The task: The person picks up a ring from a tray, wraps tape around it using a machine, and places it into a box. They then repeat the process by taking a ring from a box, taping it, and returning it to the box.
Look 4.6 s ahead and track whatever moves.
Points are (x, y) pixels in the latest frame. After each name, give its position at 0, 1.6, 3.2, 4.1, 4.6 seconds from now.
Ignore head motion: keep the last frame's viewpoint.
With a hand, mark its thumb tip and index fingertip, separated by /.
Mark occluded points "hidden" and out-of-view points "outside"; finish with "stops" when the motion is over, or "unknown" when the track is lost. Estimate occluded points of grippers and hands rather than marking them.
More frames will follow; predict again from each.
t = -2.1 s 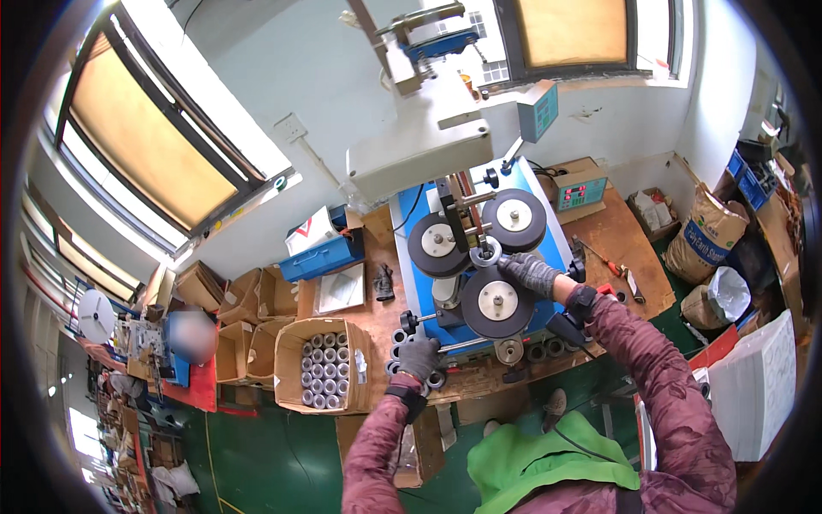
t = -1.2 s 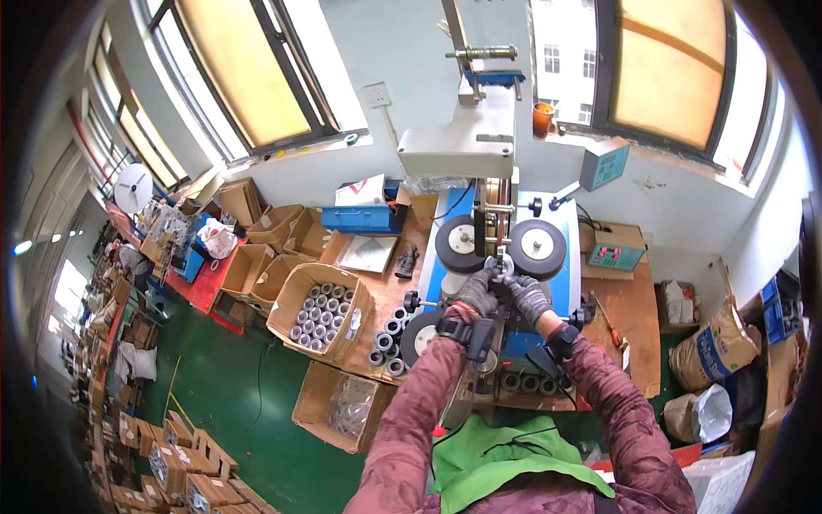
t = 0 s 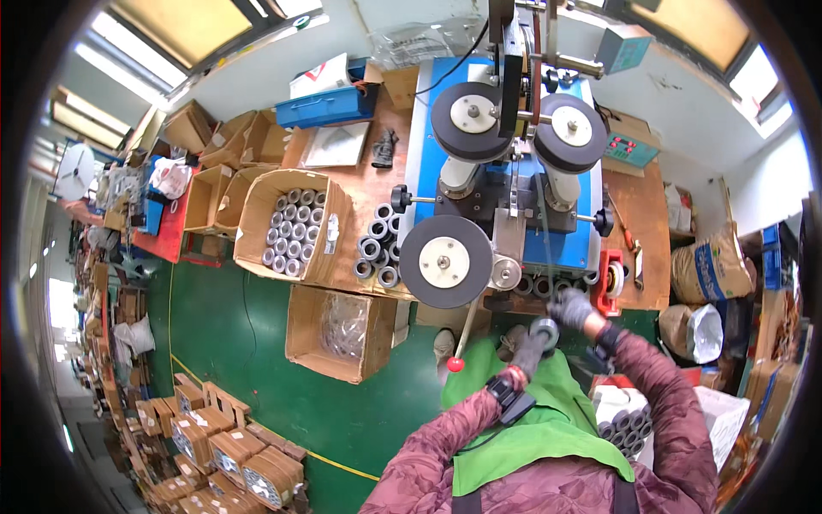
gray ring core: (545, 333) (600, 397) hidden hidden hidden
black roller on swing arm with red-knob lever: (444, 261) (444, 261) (444, 261) (480, 227) (511, 215)
left hand: (546, 334)/(540, 328) (401, 306)/(400, 307) (533, 187)/(534, 178) (414, 279)/(426, 299) (421, 231)/(423, 232)
right hand: (549, 307)/(554, 305) (585, 397)/(608, 391) (529, 182)/(537, 147) (551, 179)/(542, 150) (571, 171)/(577, 141)

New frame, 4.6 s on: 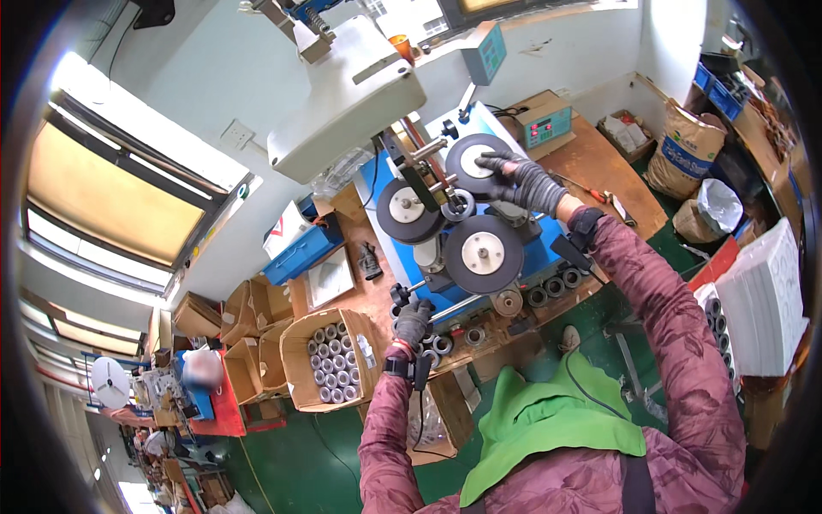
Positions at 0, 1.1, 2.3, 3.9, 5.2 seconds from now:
left hand: (426, 310)/(428, 309) (425, 309)/(417, 300) (491, 301)/(491, 293) (452, 225)/(444, 216) (553, 345)/(551, 341)
right hand: (493, 195)/(481, 171) (493, 102)/(487, 89) (508, 306)/(503, 295) (452, 203)/(451, 207) (455, 179)/(454, 174)

